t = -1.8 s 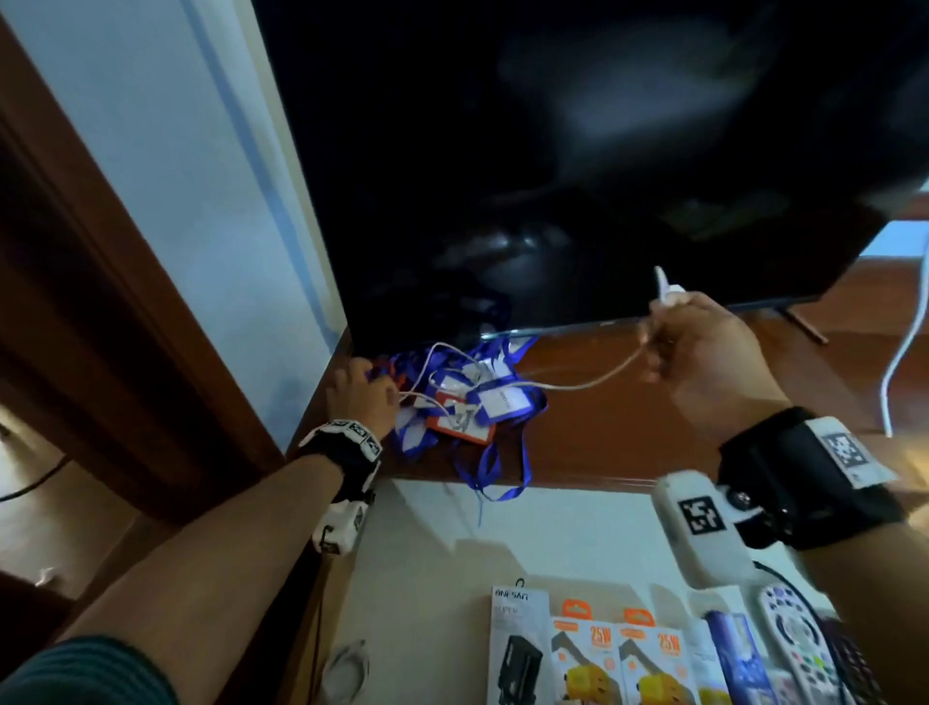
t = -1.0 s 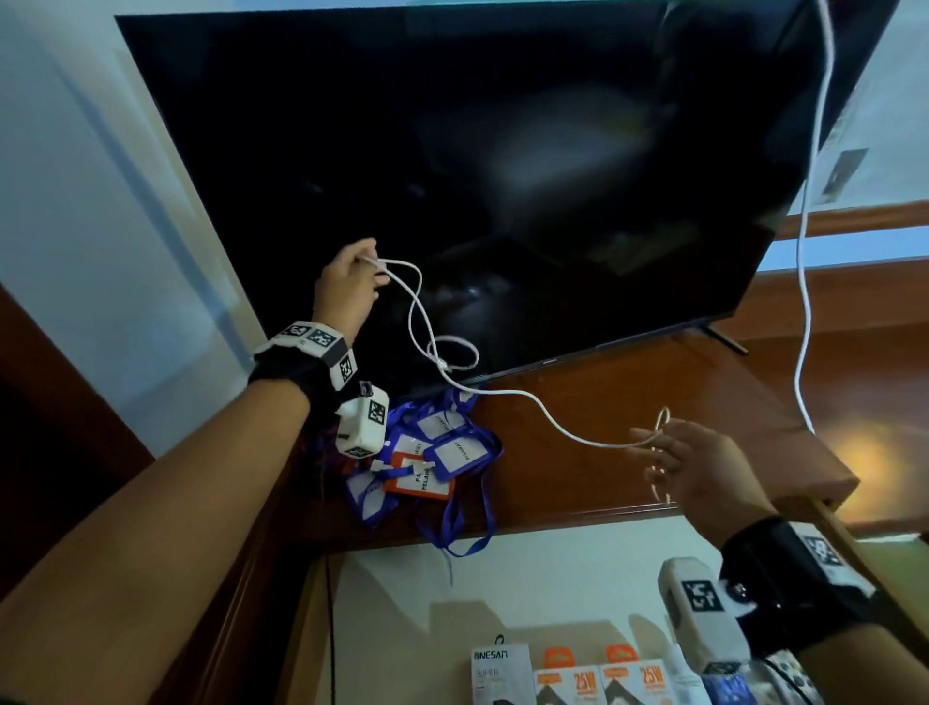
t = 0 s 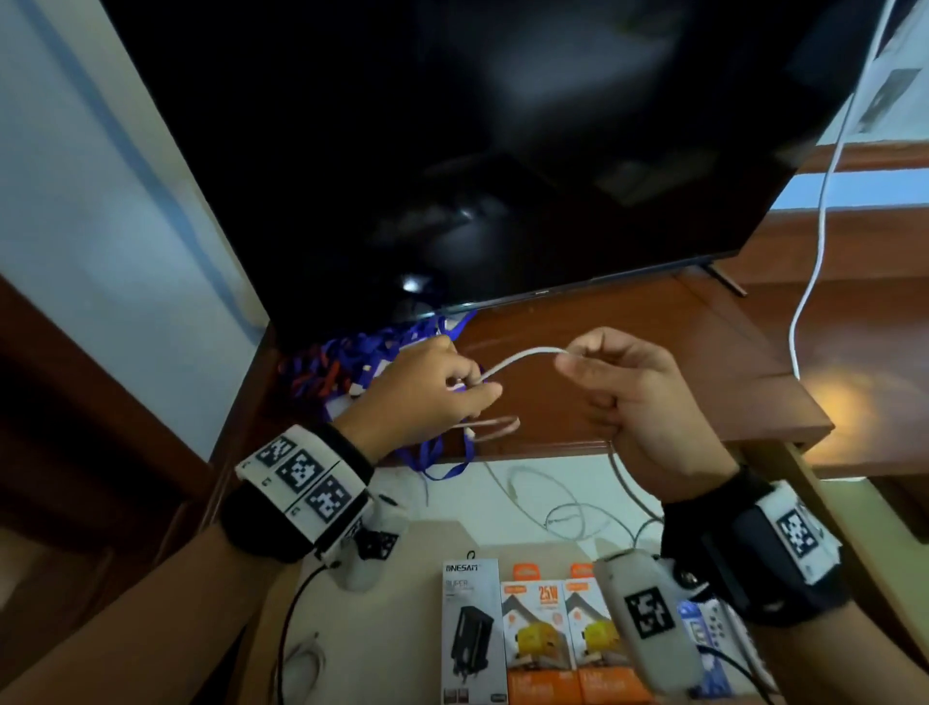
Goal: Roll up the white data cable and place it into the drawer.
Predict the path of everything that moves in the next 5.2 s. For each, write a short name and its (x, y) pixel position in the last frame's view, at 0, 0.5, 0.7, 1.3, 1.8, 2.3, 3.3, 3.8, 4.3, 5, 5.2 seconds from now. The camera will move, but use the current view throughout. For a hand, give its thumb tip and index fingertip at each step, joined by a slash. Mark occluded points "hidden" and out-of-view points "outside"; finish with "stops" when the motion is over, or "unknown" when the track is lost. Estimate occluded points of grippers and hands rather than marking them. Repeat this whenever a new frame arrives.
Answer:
white data cable: (531, 352) (535, 392) (516, 424) (516, 439) (518, 418) (518, 417) (481, 407) (461, 421) (456, 419) (451, 457) (453, 445)
left hand: (497, 388)/(469, 413) (470, 417)/(480, 432) (499, 430)/(505, 439) (437, 449)/(443, 459) (453, 482)/(448, 506) (341, 422)/(368, 433) (418, 404)/(444, 445) (447, 395)/(446, 447) (426, 390)/(432, 443) (439, 423)/(457, 452) (426, 418)/(444, 450)
right hand: (561, 363)/(581, 369) (556, 428)/(572, 428) (502, 430)/(520, 423) (568, 447)/(579, 413) (558, 423)/(567, 428) (590, 434)/(604, 436) (514, 406)/(513, 434) (471, 420)/(466, 425) (480, 410)/(488, 453) (469, 431)/(467, 462) (481, 422)/(476, 448)

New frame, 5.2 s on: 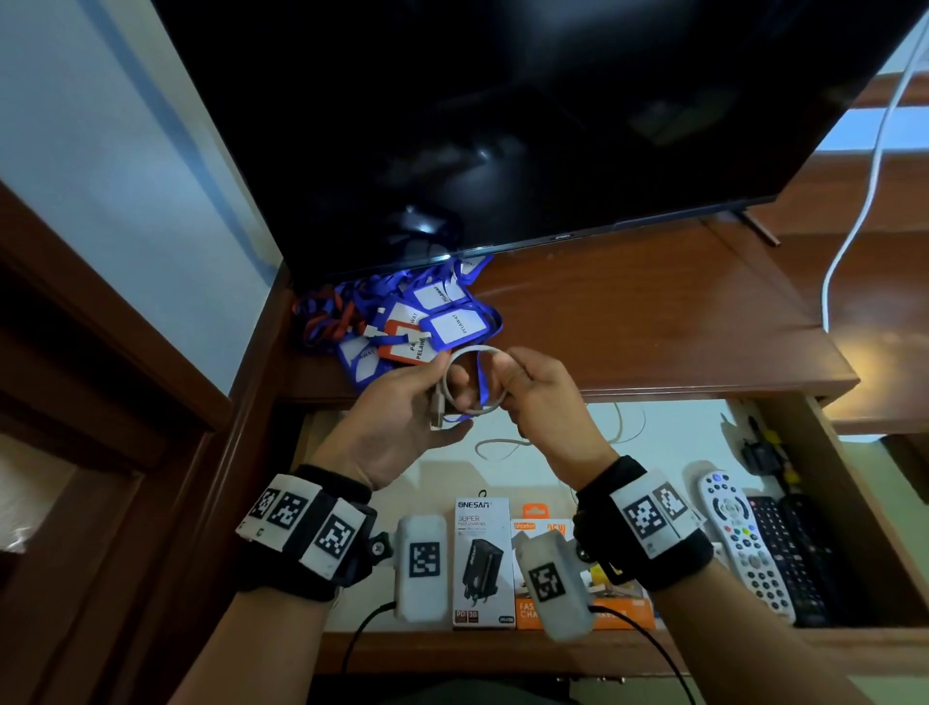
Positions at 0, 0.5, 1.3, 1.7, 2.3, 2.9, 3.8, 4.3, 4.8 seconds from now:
white data cable: (472, 378) (451, 349) (409, 376) (443, 394) (468, 377) (481, 375) (424, 326) (452, 380) (481, 372)
left hand: (444, 351)/(462, 382) (395, 326)/(402, 359) (353, 313)/(390, 314) (422, 338)/(456, 357) (440, 351)/(481, 392) (463, 354)/(481, 394) (347, 304)/(377, 314) (437, 346)/(461, 371) (460, 347)/(481, 384)
right hand: (501, 356)/(496, 380) (518, 380)/(535, 381) (457, 430)/(465, 445) (473, 389)/(477, 415) (512, 325)/(509, 360) (513, 342)/(534, 373) (475, 426)/(493, 441) (480, 429)/(488, 445) (507, 319)/(512, 349)

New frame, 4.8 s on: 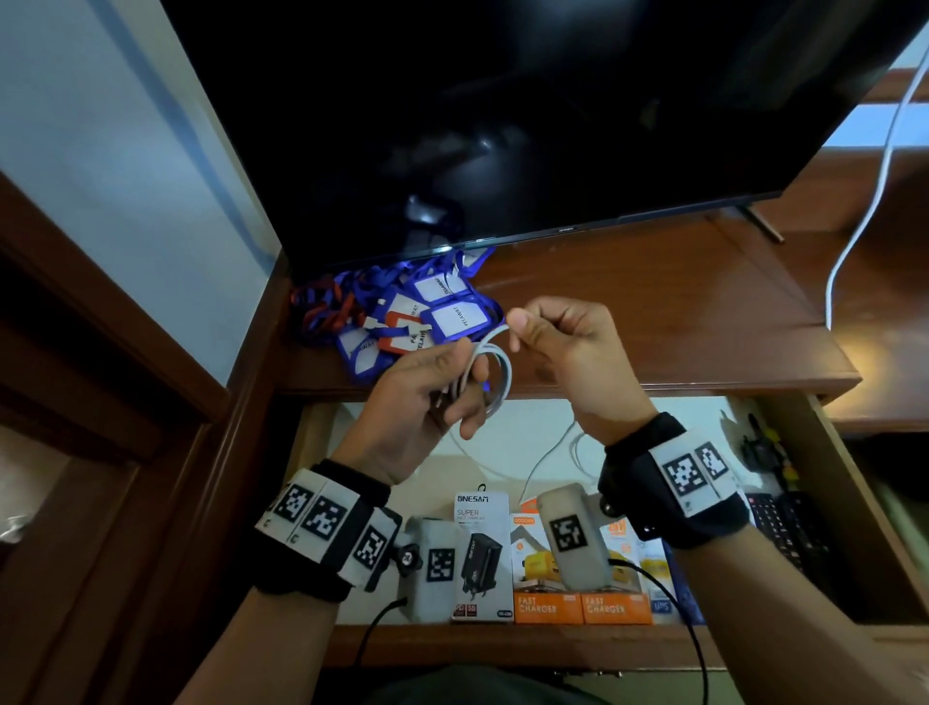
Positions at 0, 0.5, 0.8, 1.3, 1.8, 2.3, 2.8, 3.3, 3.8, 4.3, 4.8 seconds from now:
white data cable: (486, 366) (424, 331) (403, 318) (424, 355) (472, 371) (466, 398) (416, 334) (407, 356) (427, 367) (459, 389) (417, 353)
left hand: (465, 340)/(486, 379) (377, 306)/(385, 339) (358, 297)/(380, 318) (411, 306)/(437, 340) (469, 346)/(490, 382) (479, 364)/(483, 408) (383, 301)/(376, 342) (391, 309)/(406, 355) (423, 322)/(449, 362) (471, 349)/(489, 394) (379, 309)/(399, 348)
right hand: (514, 312)/(519, 343) (531, 356)/(548, 367) (514, 368)/(530, 379) (456, 411)/(479, 436) (488, 346)/(502, 384) (488, 352)/(495, 396) (504, 386)/(523, 389) (443, 428)/(449, 438) (471, 415)/(479, 428) (501, 353)/(499, 376) (488, 402)/(498, 421)

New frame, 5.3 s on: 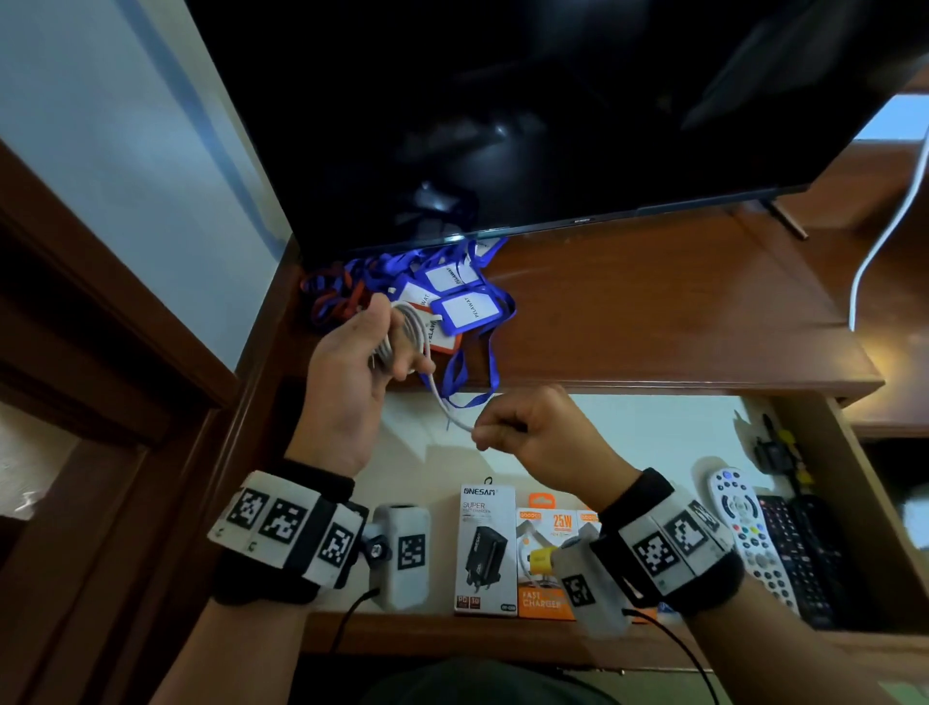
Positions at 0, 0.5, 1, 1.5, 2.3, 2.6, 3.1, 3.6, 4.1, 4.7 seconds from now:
white data cable: (409, 334) (469, 377) (461, 390) (414, 340) (409, 317) (401, 311) (448, 353) (475, 390) (451, 360) (423, 342)
left hand: (378, 298)/(405, 332) (473, 344)/(489, 385) (456, 347)/(461, 391) (408, 331)/(413, 348) (398, 302)/(413, 324) (396, 299)/(431, 324) (470, 348)/(469, 363) (497, 369)/(507, 403) (425, 334)/(443, 363) (435, 325)/(452, 350)
right hand: (473, 431)/(480, 444) (492, 377)/(497, 405) (490, 364)/(518, 395) (509, 381)/(521, 382) (491, 372)/(494, 383) (464, 384)/(469, 394) (473, 379)/(470, 398) (491, 387)/(535, 381) (531, 383)/(546, 390) (465, 417)/(478, 431)

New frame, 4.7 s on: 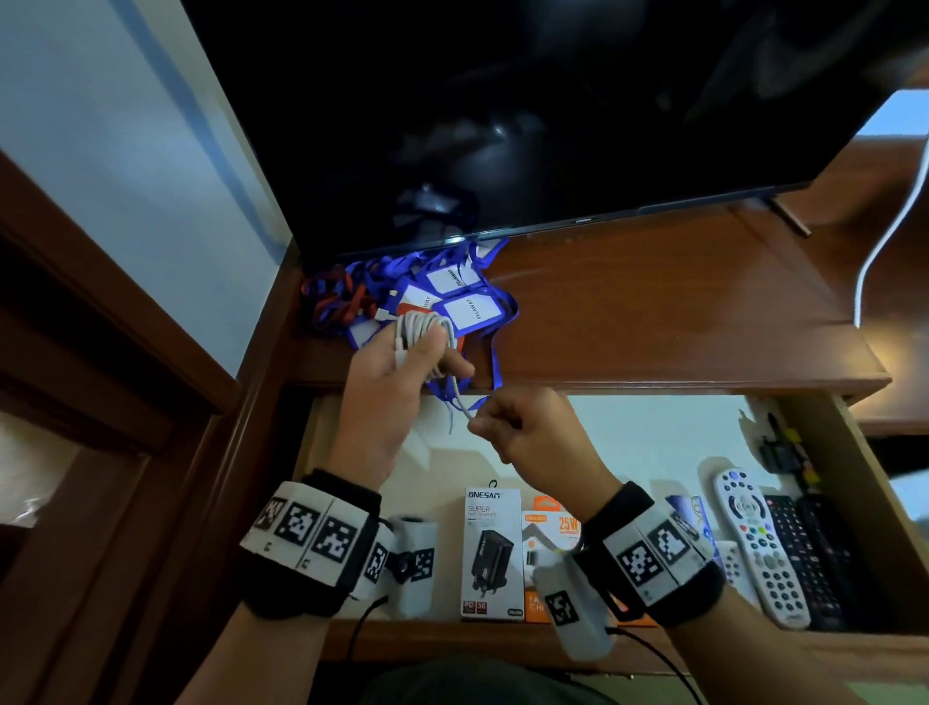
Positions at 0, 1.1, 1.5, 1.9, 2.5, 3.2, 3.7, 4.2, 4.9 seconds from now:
white data cable: (427, 346) (478, 421) (483, 438) (494, 416) (483, 423) (488, 449) (492, 427) (500, 425) (477, 428)
left hand: (439, 329)/(456, 354) (503, 380)/(508, 423) (509, 380)/(494, 394) (506, 432)/(501, 394) (479, 425)/(477, 393) (482, 447)/(483, 404) (485, 425)/(487, 390) (494, 424)/(497, 389) (476, 426)/(475, 384)
right hand: (470, 421)/(483, 435) (492, 430)/(474, 397) (501, 423)/(494, 417) (515, 410)/(511, 419) (496, 428)/(492, 417) (514, 422)/(507, 415) (498, 416)/(488, 411) (504, 442)/(504, 429) (486, 438)/(485, 428)

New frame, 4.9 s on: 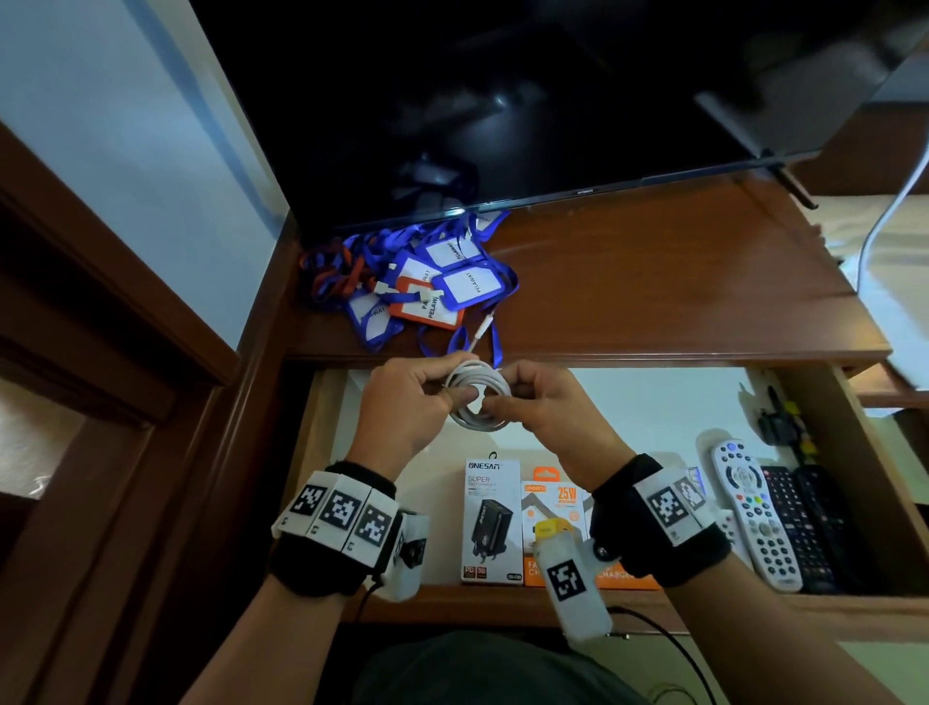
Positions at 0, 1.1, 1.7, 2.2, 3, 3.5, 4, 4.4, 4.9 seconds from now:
white data cable: (476, 395) (508, 395) (505, 413) (478, 389) (477, 364) (485, 369) (498, 374) (497, 382) (489, 374)
left hand: (475, 393)/(474, 353) (509, 378)/(501, 343) (505, 408)/(488, 386) (475, 385)/(447, 378) (470, 354)/(447, 361) (475, 364)/(454, 379) (490, 371)/(474, 376) (485, 372)/(474, 366) (484, 377)/(470, 343)
right hand: (485, 404)/(484, 394) (512, 385)/(506, 388) (508, 407)/(500, 410) (502, 396)/(513, 390) (516, 396)/(526, 406) (515, 391)/(514, 390) (502, 392)/(497, 393) (502, 406)/(493, 394) (500, 383)/(491, 386)

